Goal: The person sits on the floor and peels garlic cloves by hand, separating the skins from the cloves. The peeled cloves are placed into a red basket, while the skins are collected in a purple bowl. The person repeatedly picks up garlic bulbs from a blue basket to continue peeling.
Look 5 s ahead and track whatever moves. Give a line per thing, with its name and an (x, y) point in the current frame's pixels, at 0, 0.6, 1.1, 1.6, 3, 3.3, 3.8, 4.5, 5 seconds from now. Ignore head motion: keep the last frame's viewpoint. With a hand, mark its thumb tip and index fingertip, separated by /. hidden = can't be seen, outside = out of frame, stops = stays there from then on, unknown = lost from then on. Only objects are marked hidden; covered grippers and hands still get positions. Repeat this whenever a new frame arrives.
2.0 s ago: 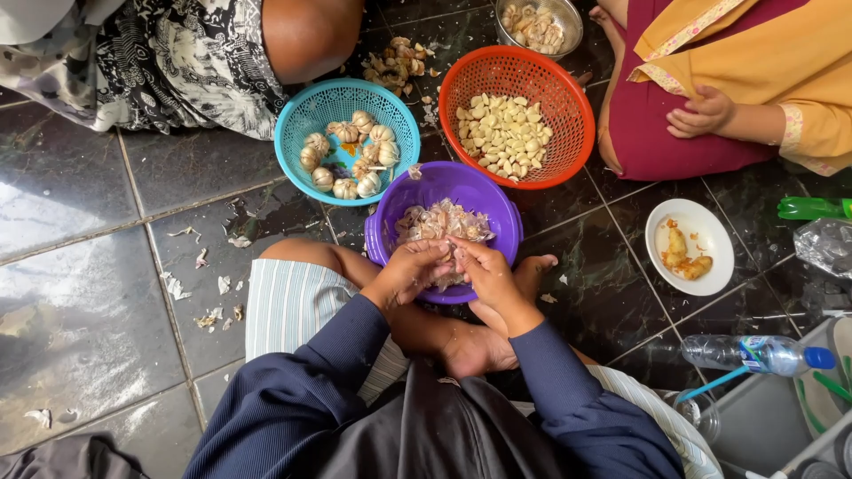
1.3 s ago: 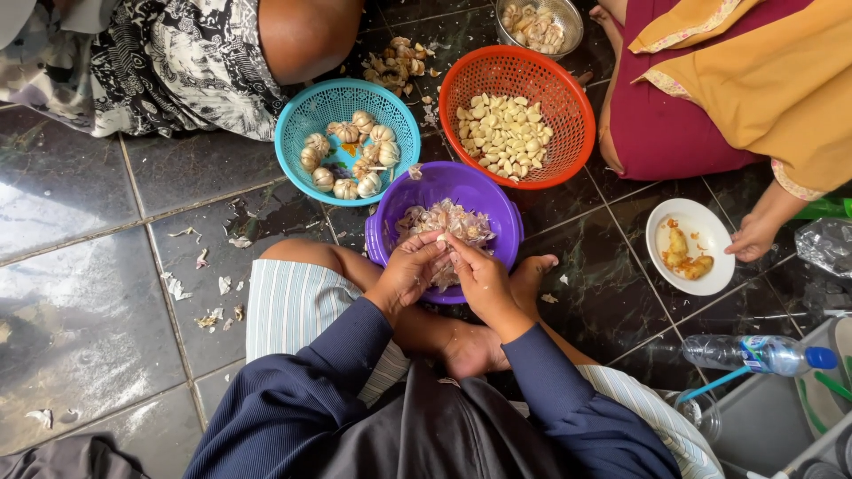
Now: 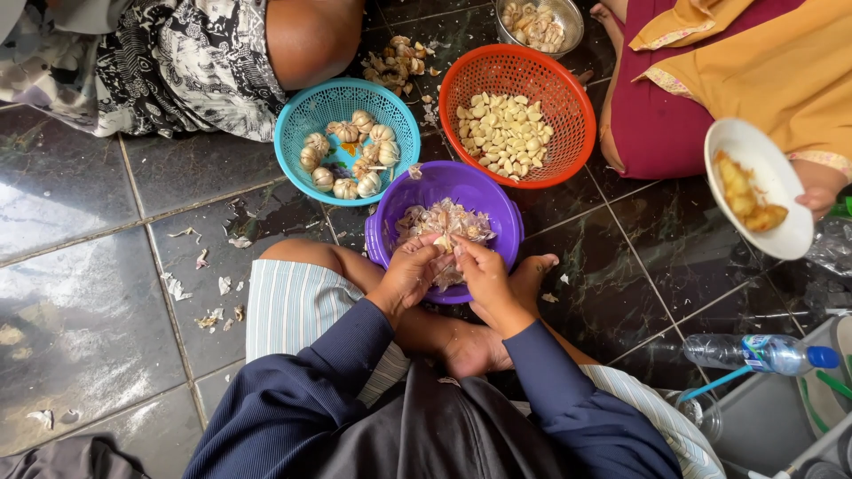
left hand: (445, 248)/(443, 237) (443, 251)/(440, 235) (446, 261)/(452, 241) (445, 247)/(439, 235) (454, 259)/(449, 228) (448, 252)/(445, 236) (452, 262)/(447, 238) (451, 260)/(458, 241) (454, 262)/(458, 253)
right hand: (459, 250)/(451, 235) (448, 258)/(446, 230) (478, 240)/(470, 222) (457, 253)/(454, 230) (462, 251)/(464, 248) (466, 251)/(467, 250) (455, 260)/(454, 261) (463, 257)/(462, 256) (460, 254)/(460, 239)

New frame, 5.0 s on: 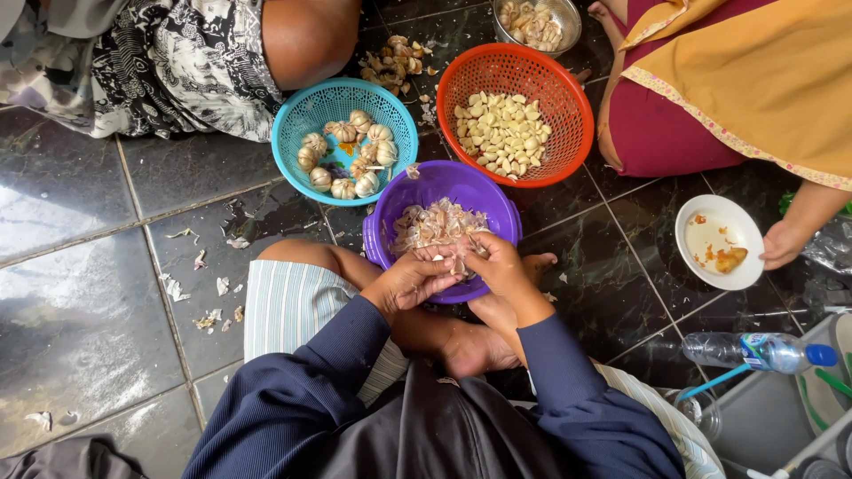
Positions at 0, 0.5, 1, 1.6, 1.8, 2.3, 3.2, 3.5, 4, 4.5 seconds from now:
small knife with wooden handle: hidden (475, 271) (456, 259) (466, 257) (465, 254) (457, 256) (493, 250) (505, 264) (501, 244) (500, 249)
garlic clove: (441, 258) (436, 241) (444, 247) (448, 240) (446, 246) (442, 244) (500, 138) hidden hidden hidden
left hand: (453, 261)/(457, 252) (431, 236)/(431, 238) (444, 239)/(441, 242) (450, 245)/(447, 238) (448, 247)/(448, 240) (444, 244)/(440, 242) (486, 93)/(490, 102) (416, 135)/(410, 130) (350, 164)/(347, 151) (359, 140)/(346, 123)
right hand: (459, 253)/(459, 238) (471, 247)/(460, 249) (456, 256)/(447, 238) (465, 250)/(457, 235) (466, 250)/(464, 228) (456, 252)/(452, 234) (488, 246)/(494, 234) (496, 244)/(493, 235) (488, 242)/(481, 237) (491, 233)/(483, 230)

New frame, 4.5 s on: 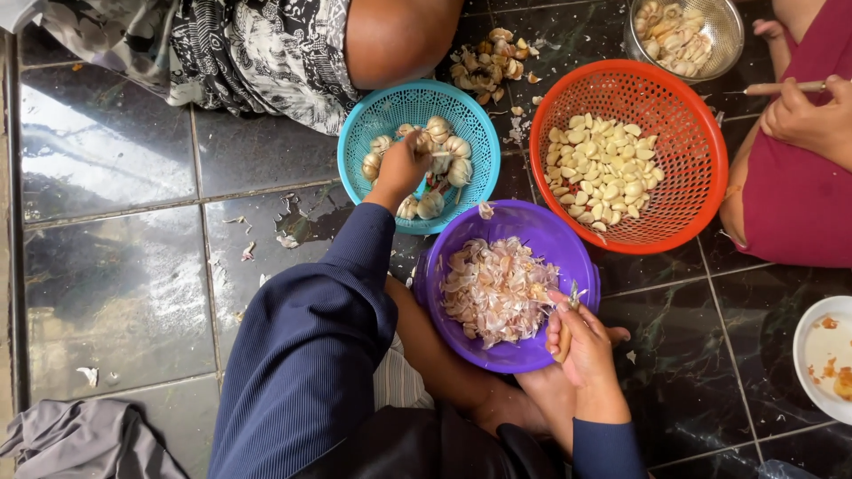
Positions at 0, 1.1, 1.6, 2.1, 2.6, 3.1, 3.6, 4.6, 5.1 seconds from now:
small knife with wooden handle: (567, 326) (560, 311) (556, 327) (560, 315) (561, 330) (538, 344) (552, 343) (517, 336) (521, 339)
garlic bulb: (383, 193) (383, 193) (392, 197) (523, 255) (532, 325) (509, 343) (507, 341) (495, 332) (486, 320)
left hand: (434, 159)/(423, 136) (435, 198)/(433, 184) (390, 173)/(382, 175) (496, 253)/(521, 228) (528, 347)/(526, 297) (507, 364)/(523, 317) (506, 348)/(527, 323) (511, 319)/(509, 308) (504, 313)/(500, 291)
right hand: (561, 306)/(551, 294) (549, 307)/(543, 295) (548, 307)/(542, 295) (549, 306)/(543, 296) (533, 331)/(545, 310) (515, 343)/(523, 324) (532, 343)/(527, 325) (519, 335)/(519, 306) (527, 329)/(524, 313)

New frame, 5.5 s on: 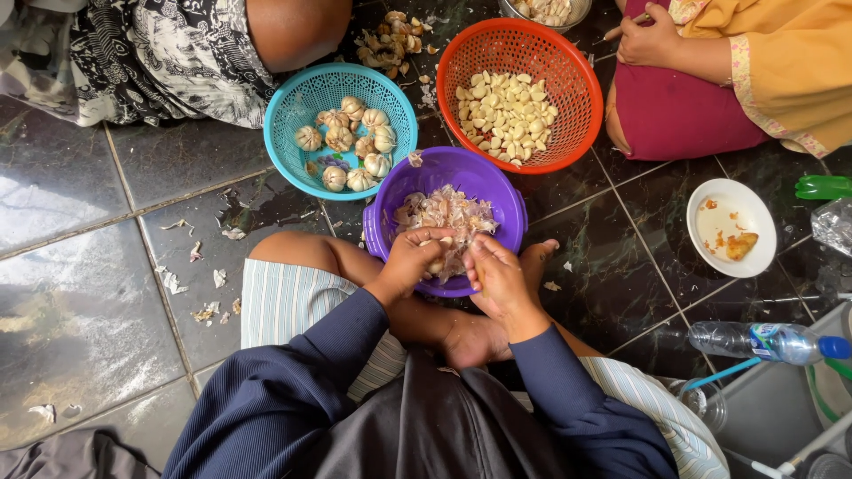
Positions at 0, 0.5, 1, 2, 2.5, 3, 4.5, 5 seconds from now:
small knife with wooden handle: (474, 262) (493, 262) (487, 243) (473, 260) (454, 259) (465, 251) (457, 259) (456, 255)
garlic bulb: (434, 255) (487, 150) (438, 228) (422, 246) stops
left hand: (447, 244)/(452, 234) (493, 107)/(477, 106) (451, 247)/(445, 212) (449, 248)/(440, 230) (445, 246)/(433, 232) (441, 241)/(433, 227) (438, 239)/(435, 230) (446, 243)/(443, 229)
right hand: (476, 243)/(467, 236) (491, 232)/(484, 227) (471, 239)/(475, 227) (466, 241)/(460, 223) (455, 249)/(445, 229) (465, 240)/(463, 222) (458, 246)/(455, 228) (458, 244)/(453, 230)

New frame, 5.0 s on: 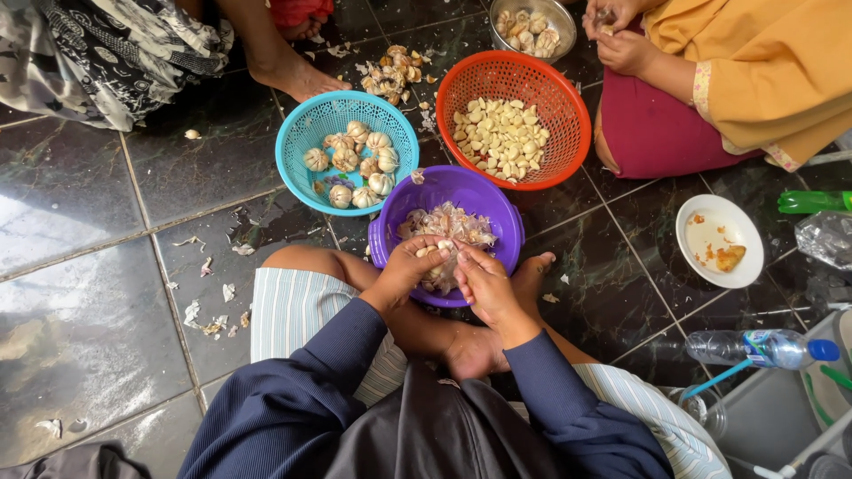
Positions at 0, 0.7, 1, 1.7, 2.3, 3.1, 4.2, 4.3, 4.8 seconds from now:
small knife with wooden handle: (459, 265) (489, 261) (486, 253) (473, 279) (463, 268) (473, 264) (456, 263) (457, 262) (469, 263)
garlic bulb: (426, 253) (496, 158) (455, 212) (438, 254) (428, 248) stops
garlic clove: hidden hidden hidden (461, 249) (448, 241) stops
left hand: (450, 253)/(446, 240) (514, 106)/(488, 109) (451, 176)/(462, 186) (463, 257)/(460, 242) (455, 246)/(448, 230) (450, 246)/(445, 233) stops
right hand: (461, 254)/(455, 241) (491, 244)/(490, 234) (481, 240)/(483, 233) (459, 258)/(459, 253) (465, 248)/(457, 234) (472, 246)/(470, 234) (458, 256)/(455, 235) (457, 256)/(455, 236) (471, 247)/(469, 235)

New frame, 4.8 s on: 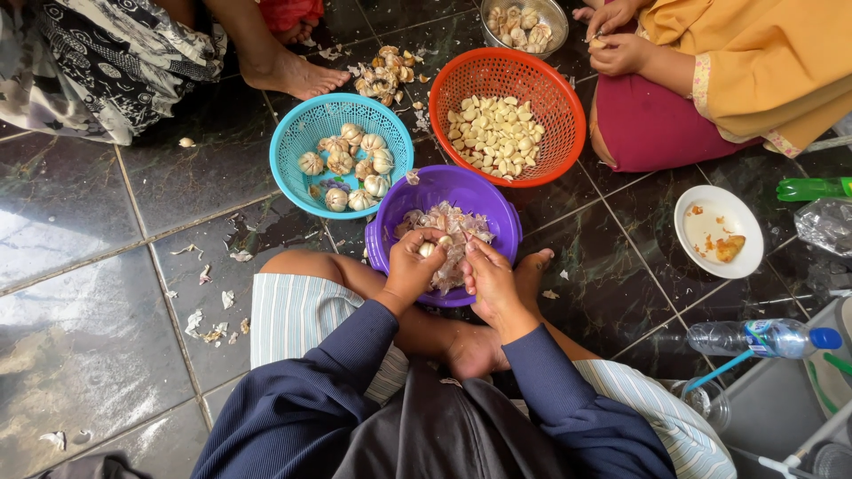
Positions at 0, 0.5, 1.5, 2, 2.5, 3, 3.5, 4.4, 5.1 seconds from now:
garlic bulb: (426, 249) (426, 252) (465, 183) (456, 231) (445, 262) (434, 256) (439, 265) (437, 272) (426, 255)
left hand: (445, 247)/(442, 233) (447, 244)/(440, 238) (458, 140)/(468, 148) (445, 203)/(449, 184) (428, 229)/(440, 251) (456, 255)/(449, 243) (454, 269)/(446, 258) (459, 264)/(461, 246) (452, 253)/(444, 243)
right hand: (470, 246)/(468, 234) (457, 250)/(455, 239) (475, 243)/(472, 240) (470, 239)/(471, 230) (447, 266)/(447, 258) (456, 255)/(460, 243) (456, 266)/(458, 256) (464, 261)/(462, 248) (466, 260)/(456, 239)

